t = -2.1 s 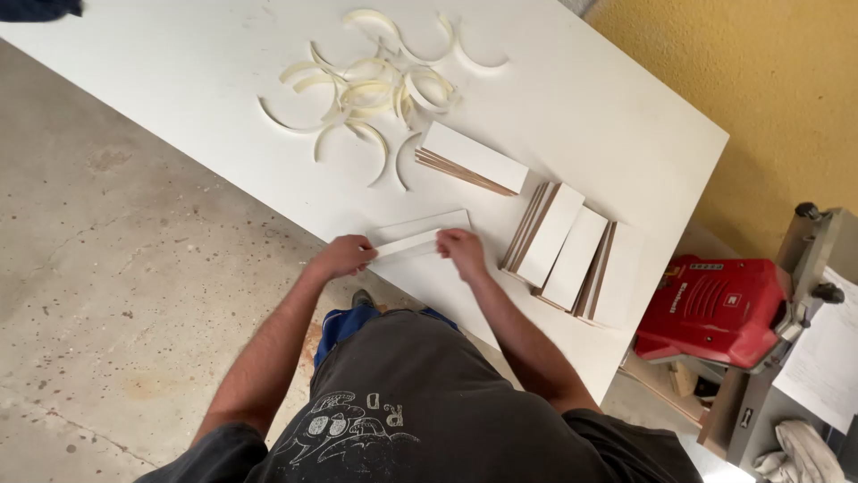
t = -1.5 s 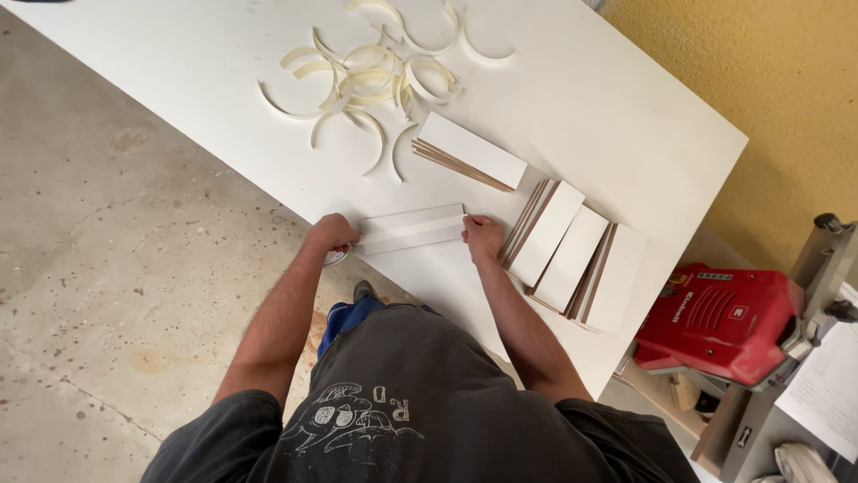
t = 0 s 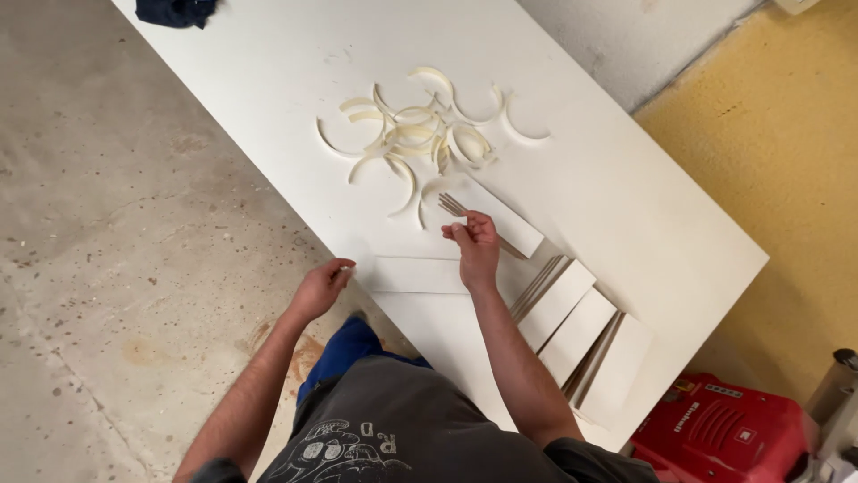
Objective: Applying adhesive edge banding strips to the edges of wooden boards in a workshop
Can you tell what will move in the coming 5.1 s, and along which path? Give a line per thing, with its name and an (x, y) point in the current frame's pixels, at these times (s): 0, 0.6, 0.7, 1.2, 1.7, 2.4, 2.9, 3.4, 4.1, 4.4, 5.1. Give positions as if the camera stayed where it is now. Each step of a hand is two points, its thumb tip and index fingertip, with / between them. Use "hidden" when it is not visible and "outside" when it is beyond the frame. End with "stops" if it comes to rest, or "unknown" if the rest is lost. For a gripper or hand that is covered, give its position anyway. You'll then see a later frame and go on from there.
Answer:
roll of edge banding: (347, 271) (259, 121) (257, 113) (246, 100) stops
single white board: (417, 275) (417, 275) (417, 275) (417, 275) (437, 273) (571, 330) (578, 338) (567, 345) stops
bunch of edge banding strips: (453, 215) (343, 191) (329, 179) (360, 213) (375, 206) (398, 219) (368, 219) (312, 163) (331, 103) (345, 119) (318, 107)
left hand: (348, 275)/(354, 266) (268, 138)/(269, 129) (260, 126)/(263, 124) (342, 214)/(344, 218) (359, 209)/(362, 216) (394, 218)/(406, 220) (364, 225)/(380, 216) (314, 159)/(326, 165) (325, 105)/(339, 104) (341, 126)/(353, 126) (322, 102)/(334, 112)
right hand: (454, 226)/(464, 216) (356, 229)/(361, 229) (341, 223)/(346, 221) (386, 229)/(397, 227) (407, 265)/(449, 266) (548, 345)/(569, 342) (551, 346)/(567, 342) (357, 188)/(357, 187) (325, 118)/(329, 109) (342, 138)/(349, 127) (363, 119)/(377, 108)

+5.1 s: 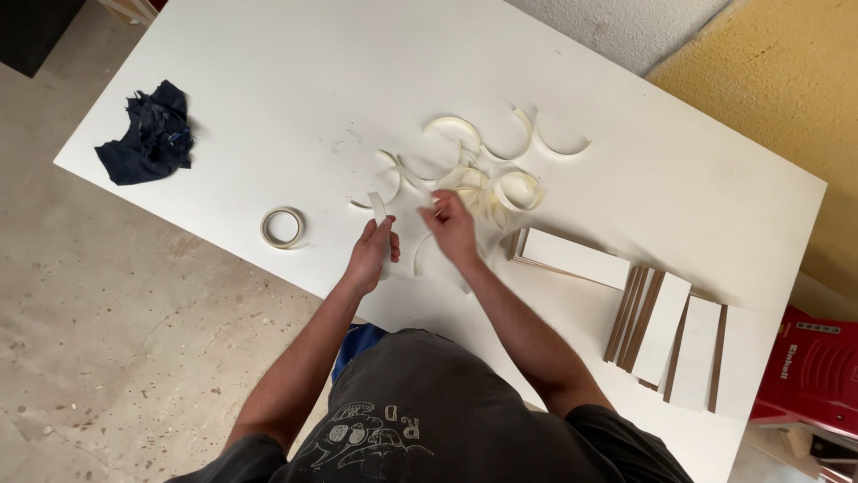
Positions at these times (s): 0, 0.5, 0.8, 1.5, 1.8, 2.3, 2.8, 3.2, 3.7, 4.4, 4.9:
bunch of edge banding strips: (381, 225) (346, 240) (329, 219) (409, 219) (398, 227) (388, 219) (442, 236) (439, 238) (429, 234) (413, 228) (380, 233)
left hand: (386, 222)/(395, 221) (351, 225)/(359, 239) (340, 229)/(344, 216) (411, 224)/(420, 227) (414, 242)/(402, 235) (417, 229)/(382, 219) (434, 235)/(444, 243) (443, 242)/(449, 250) (435, 236)/(442, 246) (432, 237)/(422, 245) (383, 232)/(389, 239)
right hand: (422, 212)/(433, 195) (389, 217)/(382, 202) (377, 190)/(377, 187) (463, 243)/(468, 233) (456, 259)/(460, 254) (442, 286)/(441, 274) (449, 261)/(447, 255) (465, 249)/(456, 244) (465, 253)/(465, 245) (440, 273)/(442, 276) (420, 253)/(420, 240)

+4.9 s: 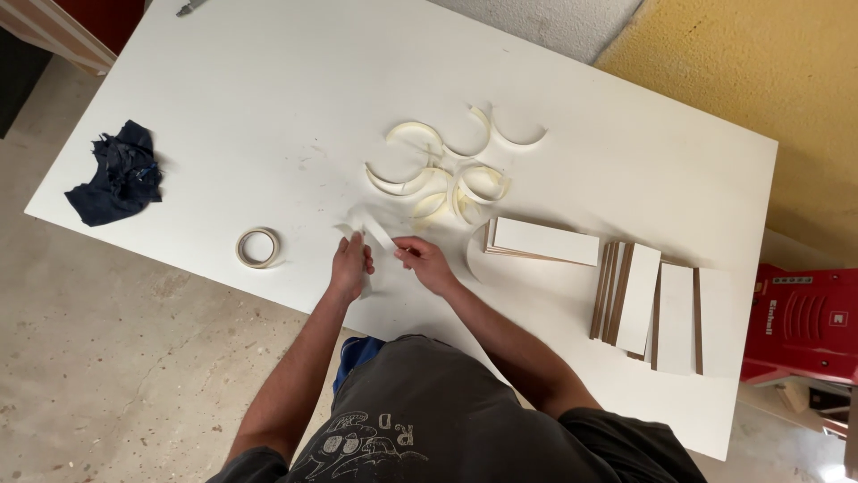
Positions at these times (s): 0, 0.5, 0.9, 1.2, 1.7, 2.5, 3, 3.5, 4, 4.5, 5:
bunch of edge banding strips: (354, 237) (386, 224) (394, 226) (401, 236) (377, 234) (354, 217) (369, 219) (346, 222) (389, 234) (357, 233) (372, 212)
left hand: (357, 235)/(364, 242) (394, 221)/(390, 225) (400, 240)/(405, 235) (411, 228)/(406, 237) (401, 232)/(401, 251) (375, 221)/(377, 237) (381, 226)/(387, 227) (365, 226)/(364, 232) (405, 229)/(411, 246) (372, 241)/(376, 251) (381, 213)/(394, 233)
right hand: (396, 252)/(394, 240) (422, 275)/(425, 275) (447, 272)/(442, 268) (415, 286)/(416, 283) (398, 279)/(400, 275) (415, 234)/(413, 233) (423, 225)/(419, 221) (424, 238)/(428, 226) (401, 244)/(404, 242) (464, 233)/(457, 204) (410, 244)/(406, 239)

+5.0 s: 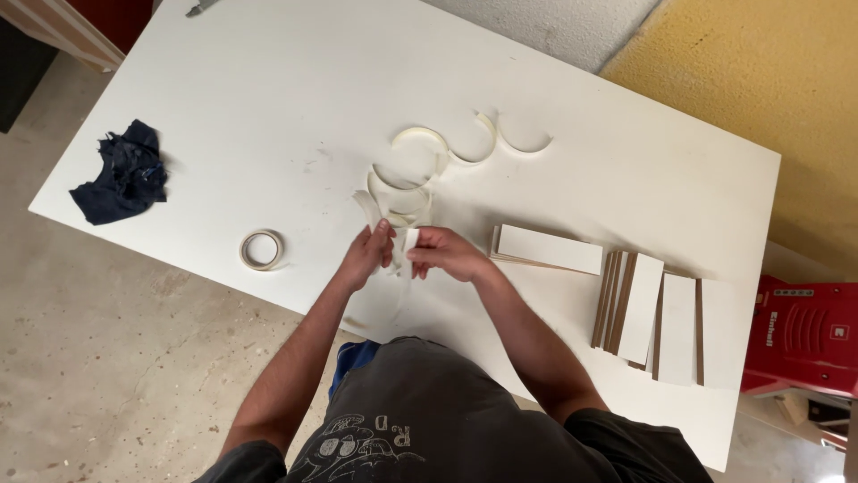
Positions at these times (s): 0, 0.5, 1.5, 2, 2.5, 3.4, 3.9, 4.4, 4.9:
bunch of edge banding strips: (373, 217) (359, 246) (361, 236) (353, 234) (396, 239) (372, 240) (336, 234) (351, 226) (329, 218)
curled edge banding strip: (386, 189) (386, 189) (386, 189) (386, 189) (386, 189) (386, 189) (386, 189) (386, 189) (363, 190)
left hand: (381, 219)/(394, 239) (372, 244)/(375, 259) (372, 240)/(373, 244) (364, 244)/(366, 241) (410, 241)/(412, 243) (360, 220)/(389, 237) (349, 236)/(350, 246) (361, 227)/(366, 235) (338, 208)/(346, 227)
right hand: (410, 250)/(407, 245) (430, 227)/(418, 218) (419, 241)/(416, 234) (427, 234)/(429, 225) (408, 222)/(403, 217) (392, 261)/(389, 246) (410, 243)/(407, 225) (368, 259)/(367, 256) (383, 211)/(381, 208)

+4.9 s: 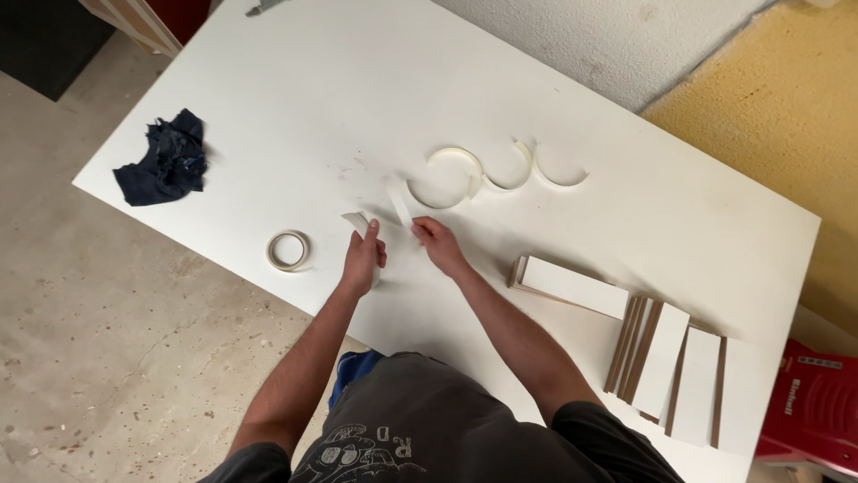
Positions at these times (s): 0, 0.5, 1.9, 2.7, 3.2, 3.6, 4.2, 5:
bunch of edge banding strips: (362, 228) (373, 211) (400, 187) (427, 210) (422, 215) (444, 208) (444, 205) (454, 242)
curled edge banding strip: (556, 182) (556, 182) (556, 182) (556, 182) (556, 182) (556, 182) (537, 178) hidden
curled edge banding strip: (520, 181) (520, 181) (520, 181) (520, 181) (517, 177) (446, 208) hidden hidden
curled edge banding strip: (457, 152) (457, 152) (457, 152) (413, 217) hidden hidden hidden hidden
left hand: (372, 219)/(377, 238) (384, 211)/(385, 223) (414, 195)/(412, 206) (436, 220)/(432, 238) (430, 209)/(425, 228) (442, 190)/(449, 214) (453, 218)/(446, 225) (461, 225)/(454, 239)
right hand: (413, 226)/(411, 222) (419, 231)/(416, 205) (427, 230)/(425, 226) (428, 246)/(434, 243) (506, 200)/(502, 196) (441, 219)/(439, 217) (537, 191)/(532, 186) (452, 278)/(460, 257)

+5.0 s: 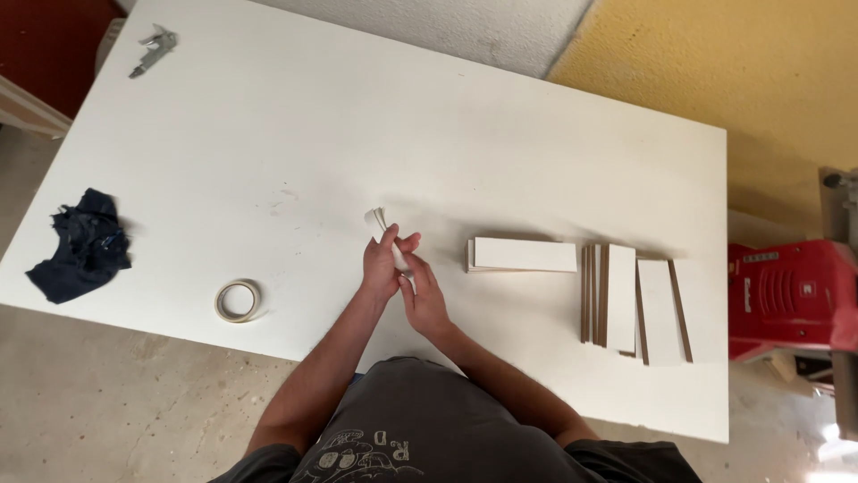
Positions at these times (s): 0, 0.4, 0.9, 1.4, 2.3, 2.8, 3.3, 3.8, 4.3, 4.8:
single white board: (660, 311) (660, 311) (660, 311) (660, 311) (660, 311) (660, 311) (660, 311) (660, 311) (667, 301) (667, 278)
bunch of edge banding strips: (389, 241) (395, 266) (357, 275) (255, 225) (265, 236) (265, 236) (265, 236) (265, 236) hidden hidden
stack of white boards: (523, 255) (523, 255) (523, 255) (523, 255) (523, 255) (523, 255) (521, 263) (582, 265) (603, 248) (612, 232)
stack of white boards: (613, 297) (613, 297) (613, 297) (613, 297) (613, 297) (613, 297) (624, 299) (640, 255) stops
stack of white boards: (658, 313) (658, 313) (658, 313) (658, 313) (658, 313) (658, 313) (658, 313) (658, 313) (663, 302) (666, 279)
left hand: (397, 225)/(396, 239) (401, 235)/(399, 240) (366, 279)/(364, 270) (262, 240)/(257, 233) (655, 471)/(653, 464) (518, 269)/(519, 266) (505, 262)/(476, 254) (587, 288)/(555, 287) (610, 270)/(576, 271) (621, 252)/(584, 254)
right hand: (403, 277)/(404, 254) (408, 293)/(412, 279) (375, 276)/(378, 268) (418, 325)/(418, 311) (489, 343)/(481, 347) (621, 370)/(606, 374) (620, 342)/(599, 345) (626, 330)/(597, 331) (657, 336)/(634, 344) (707, 358)/(669, 365)

